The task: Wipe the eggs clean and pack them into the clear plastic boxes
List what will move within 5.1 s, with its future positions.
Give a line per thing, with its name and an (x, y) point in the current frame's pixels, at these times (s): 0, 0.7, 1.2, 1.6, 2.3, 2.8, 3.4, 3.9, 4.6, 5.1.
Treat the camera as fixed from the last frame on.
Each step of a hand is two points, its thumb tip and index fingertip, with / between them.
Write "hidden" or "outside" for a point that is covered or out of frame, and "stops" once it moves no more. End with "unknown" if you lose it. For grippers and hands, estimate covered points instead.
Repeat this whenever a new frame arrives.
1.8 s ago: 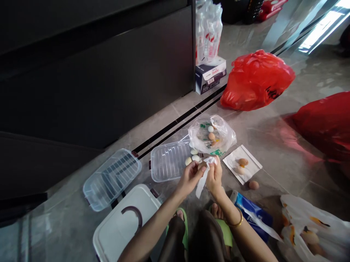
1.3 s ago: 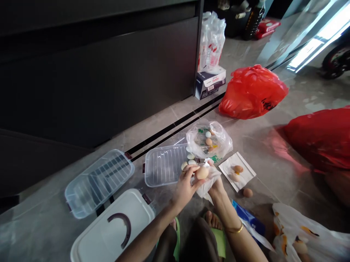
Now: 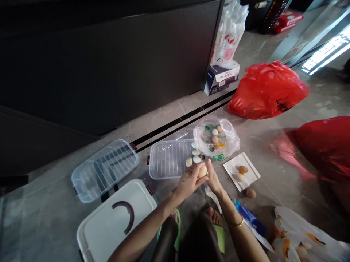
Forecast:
light brown egg: (202, 171) (184, 152) (188, 153) (188, 153) hidden hidden (189, 153) stops
pale blue-green egg: (215, 132) (215, 132) (215, 132) (215, 132) hidden hidden (216, 156) (217, 165) (218, 178) (217, 175)
white tissue: (207, 173) (208, 168) (201, 177) (204, 156) (212, 163) (213, 166) (229, 158) (217, 170) (223, 178) (222, 172)
left hand: (205, 177)/(206, 163) (187, 154)/(186, 147) (189, 156)/(189, 150) (187, 153)/(187, 150) (216, 131)/(218, 132) (215, 131)/(218, 132) (215, 160)/(217, 149) (214, 179)/(220, 166) (212, 175)/(220, 167) (218, 183)/(221, 166)
right hand: (206, 162)/(199, 166) (211, 161)/(208, 172) (198, 166)/(200, 176) (204, 158)/(204, 159) (216, 164)/(214, 162) (222, 168)/(225, 171) (229, 164)/(227, 166) (222, 164)/(213, 167) (221, 167)/(215, 177) (217, 164)/(214, 164)

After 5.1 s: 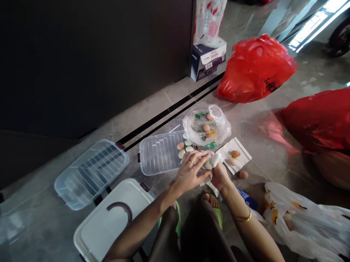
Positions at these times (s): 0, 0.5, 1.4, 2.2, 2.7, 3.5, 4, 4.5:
pale blue-green egg: (208, 164) (203, 158) (204, 164) (204, 159) (203, 155) (197, 155) (198, 162) (209, 158)
white tissue: (214, 161) (209, 158) hidden (205, 153) (209, 150) (201, 155) (202, 159) (206, 157)
left hand: (210, 171)/(212, 155) (201, 163)/(204, 152) (206, 171)/(207, 154) (205, 168)/(208, 159) (199, 155)/(203, 151) (199, 157)/(194, 143) (198, 159)/(202, 153) (199, 159)/(200, 146)

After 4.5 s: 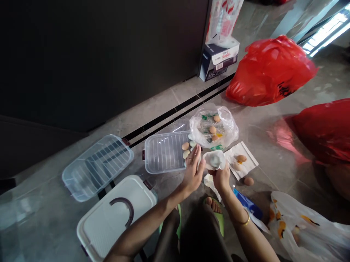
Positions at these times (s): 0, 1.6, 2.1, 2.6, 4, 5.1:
pale blue-green egg: (215, 161) (206, 163) (203, 162) (198, 160) (184, 139) hidden
white tissue: (212, 160) (210, 165) (209, 162) (207, 158) (210, 159) (195, 142)
left hand: (205, 161)/(207, 148) (207, 169)/(211, 157) (204, 163)/(209, 157) (205, 164)/(204, 156) (185, 141)/(183, 137) (189, 134)/(193, 133)
right hand: (216, 158)/(213, 159) (210, 156)/(203, 162) unknown

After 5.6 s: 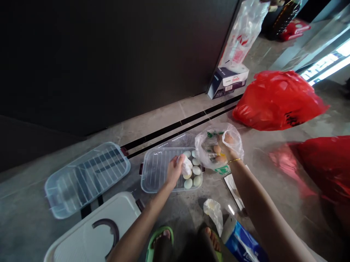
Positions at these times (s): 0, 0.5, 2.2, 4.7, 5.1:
brown egg: (217, 140) (211, 141) (192, 183) (204, 193) (197, 186)
white tissue: (186, 167) (175, 161) (188, 186) (212, 194) (202, 183)
left hand: (185, 156)/(184, 162) (180, 159)/(179, 160) (185, 176)/(193, 183) (206, 201)/(205, 192) (200, 194)/(198, 183)

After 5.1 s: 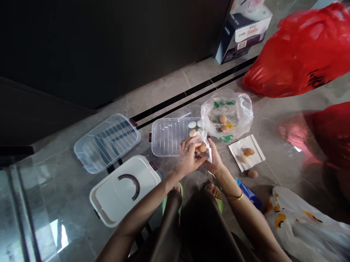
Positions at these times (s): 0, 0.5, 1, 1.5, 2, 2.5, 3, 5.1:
brown egg: (202, 147) (198, 156) (197, 158) (182, 151) (184, 157) (183, 149) (182, 152) (186, 148)
white tissue: (207, 146) (200, 152) (195, 152) (180, 150) (180, 156) (181, 156) (176, 151) (214, 168)
left hand: (205, 154)/(202, 144) (194, 151)/(203, 146) (194, 155)/(197, 148) (176, 146)/(182, 147) (181, 151)/(182, 154) (177, 145)/(182, 148) (177, 147)/(178, 151) (190, 154)/(197, 156)

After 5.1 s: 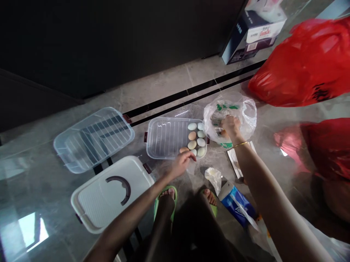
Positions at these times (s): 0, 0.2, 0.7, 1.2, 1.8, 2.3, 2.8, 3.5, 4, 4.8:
brown egg: hidden (224, 118) (220, 171) (214, 169) (220, 165) (217, 168) (214, 171) (218, 172) (212, 171) (213, 173)
white tissue: (213, 177) (214, 177) (209, 175) (207, 178) (211, 173) (213, 165) (202, 187) (206, 186) (206, 184) (202, 186)
left hand: (189, 159)/(195, 162) (211, 175)/(210, 167) (212, 165)/(211, 168) (207, 158)/(212, 161) (215, 169)/(216, 162) (215, 171)/(214, 164) (206, 159)/(214, 172) (207, 159)/(218, 165) (204, 159)/(214, 162) (205, 158)/(215, 167)
right hand: (223, 121)/(226, 121) (225, 119)/(227, 118) (218, 174)/(221, 167) (209, 173)/(216, 166) (219, 168)/(222, 161) (208, 174)/(211, 166) (210, 176)/(217, 166) (213, 175)/(220, 164) (208, 176)/(215, 166) (211, 177)/(213, 163)

